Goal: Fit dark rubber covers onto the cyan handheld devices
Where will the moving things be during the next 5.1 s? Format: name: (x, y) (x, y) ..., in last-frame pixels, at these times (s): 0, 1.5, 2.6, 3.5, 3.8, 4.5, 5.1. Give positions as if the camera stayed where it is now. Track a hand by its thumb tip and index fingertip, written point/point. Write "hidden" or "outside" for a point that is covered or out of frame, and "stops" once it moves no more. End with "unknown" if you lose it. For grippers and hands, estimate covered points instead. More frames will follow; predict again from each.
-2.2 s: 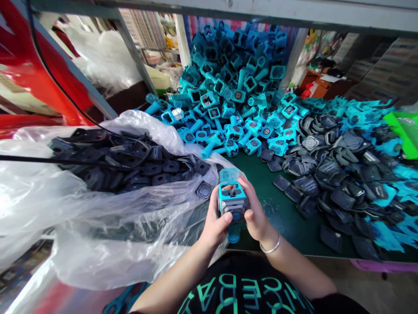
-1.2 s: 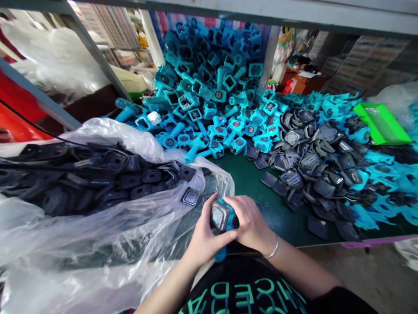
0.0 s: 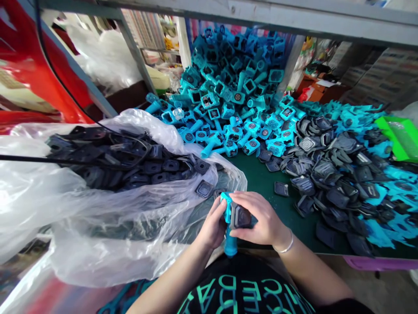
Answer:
cyan handheld device: (230, 148) (240, 147) (188, 204) (230, 201) (234, 201) (225, 202) (220, 203)
dark rubber cover: (204, 188) (204, 188) (213, 190) (244, 207) (243, 207) hidden hidden
dark rubber cover: (281, 188) (281, 188) (281, 188) (281, 188) (281, 188) (266, 195) (248, 204)
right hand: (230, 232)/(231, 199) (236, 151)/(245, 141) (215, 193)/(207, 187) (230, 216)/(243, 193) (237, 211)/(243, 192) (269, 195)/(266, 183) (231, 221)/(240, 194)

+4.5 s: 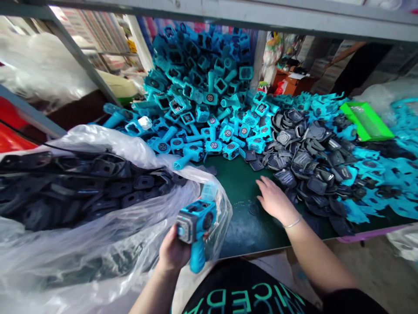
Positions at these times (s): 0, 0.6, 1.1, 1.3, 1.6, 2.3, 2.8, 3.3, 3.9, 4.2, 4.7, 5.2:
cyan handheld device: (191, 154) (191, 154) (191, 154) (191, 154) (191, 154) (191, 154) (190, 148) (155, 223) (190, 215) (199, 214) (212, 208) (221, 206)
dark rubber cover: (247, 198) (222, 217) (219, 218) (212, 219) (208, 233) hidden hidden hidden hidden hidden hidden hidden
dark rubber cover: hidden hidden hidden hidden hidden hidden (176, 176) (173, 175) (200, 214) (211, 218) (213, 219) (219, 216)
right hand: (253, 194)/(250, 183) (211, 236)/(216, 204) (214, 227)/(207, 207) (211, 230)/(204, 206) (219, 254)/(210, 200) (204, 167)/(198, 166) (195, 154)/(190, 141) (175, 182)/(173, 172) (199, 228)/(185, 205) (211, 228)/(198, 207) (211, 233)/(209, 203) (229, 228)/(226, 191)

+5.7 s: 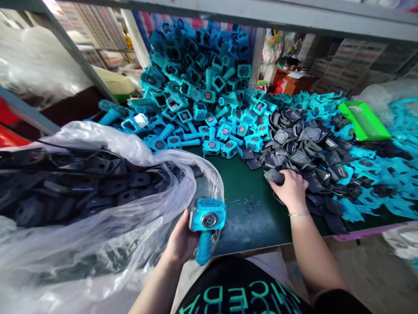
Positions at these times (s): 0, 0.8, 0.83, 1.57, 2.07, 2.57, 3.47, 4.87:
cyan handheld device: (211, 147) (211, 147) (211, 147) (211, 147) (211, 147) (227, 148) (148, 249) (199, 211)
dark rubber cover: (274, 177) (250, 192) (245, 200) (207, 231) hidden hidden hidden hidden
dark rubber cover: (196, 171) (196, 171) (196, 171) (196, 171) (196, 171) (196, 171) hidden (206, 221)
left hand: (190, 209)/(201, 209) (199, 197)/(203, 197) (198, 197)/(203, 197) (194, 234)/(201, 201) unknown
right hand: (273, 181)/(280, 173) (243, 202)/(243, 185) (236, 210)/(240, 188) (213, 252)/(215, 187) (205, 188)/(205, 175) (228, 158)/(229, 142) (188, 177)/(184, 181) (208, 236)/(207, 189)

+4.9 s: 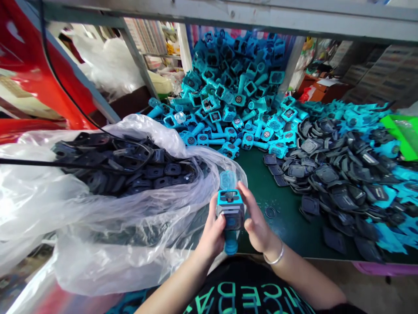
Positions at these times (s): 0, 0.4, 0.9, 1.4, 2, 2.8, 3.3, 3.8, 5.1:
cyan handheld device: (230, 205) (236, 205) (219, 209) (232, 207) (238, 210) (232, 203) hidden hidden hidden
cyan handheld device: (230, 150) (230, 150) (230, 150) (230, 150) (230, 150) (230, 150) (230, 150) (229, 141) (185, 236)
dark rubber cover: (230, 217) (229, 212) (201, 208) hidden hidden hidden hidden hidden hidden
dark rubber cover: (281, 181) (281, 181) (265, 179) (253, 211) (248, 222) (230, 218) hidden hidden hidden
left hand: (221, 212)/(224, 194) (223, 199)/(230, 197) (209, 203)/(211, 200) (220, 196)/(234, 200) (222, 201)/(228, 195) (223, 214)/(225, 191) unknown
right hand: (242, 229)/(238, 186) (242, 221)/(238, 193) (271, 184)/(269, 172) (244, 226)/(245, 200) (240, 233)/(243, 202) (233, 240)/(252, 191) unknown

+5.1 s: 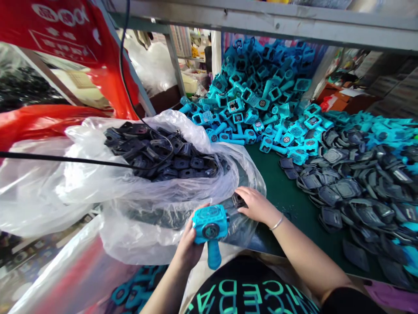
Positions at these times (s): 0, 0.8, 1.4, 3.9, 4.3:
cyan handheld device: (210, 224) (252, 210) (273, 201) (180, 261) hidden
cyan handheld device: (266, 145) (266, 145) (266, 145) (266, 145) (266, 136)
dark rubber cover: (239, 202) (266, 216) (270, 212) hidden hidden
left hand: (196, 227)/(206, 210) (246, 196)/(257, 198) (260, 209)/(260, 192) (124, 254)/(156, 230) (188, 259)/(199, 241)
right hand: (236, 208)/(232, 195) (258, 229)/(261, 201) (280, 225)/(277, 192) (267, 148)/(265, 154) (270, 136)/(273, 140)

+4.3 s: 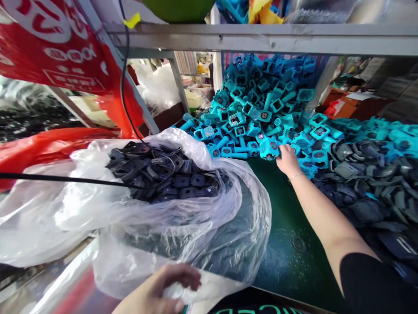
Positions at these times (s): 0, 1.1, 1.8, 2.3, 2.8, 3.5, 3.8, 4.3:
cyan handheld device: (270, 149) (229, 225) (263, 234) (270, 231) (272, 243) (246, 241) (241, 230) (257, 232)
dark rubber cover: hidden (260, 220) (263, 246) (268, 244) (266, 253) hidden hidden hidden
dark rubber cover: hidden (303, 190) (303, 190) (303, 190) (303, 190) (298, 179) (283, 214) (268, 240)
left hand: (183, 304)/(197, 276) (219, 216)/(226, 214) (256, 235)/(253, 219) (262, 243)/(258, 217) (257, 233)/(263, 220) (232, 229)/(234, 218) (231, 216)/(234, 217) (253, 224)/(247, 215)
right hand: (274, 150)/(278, 154) (249, 233)/(255, 210) (260, 267)/(270, 217) (281, 254)/(272, 209) (258, 271)/(272, 222) (285, 183)/(286, 183) (276, 224)/(277, 203) (266, 250)/(262, 225)

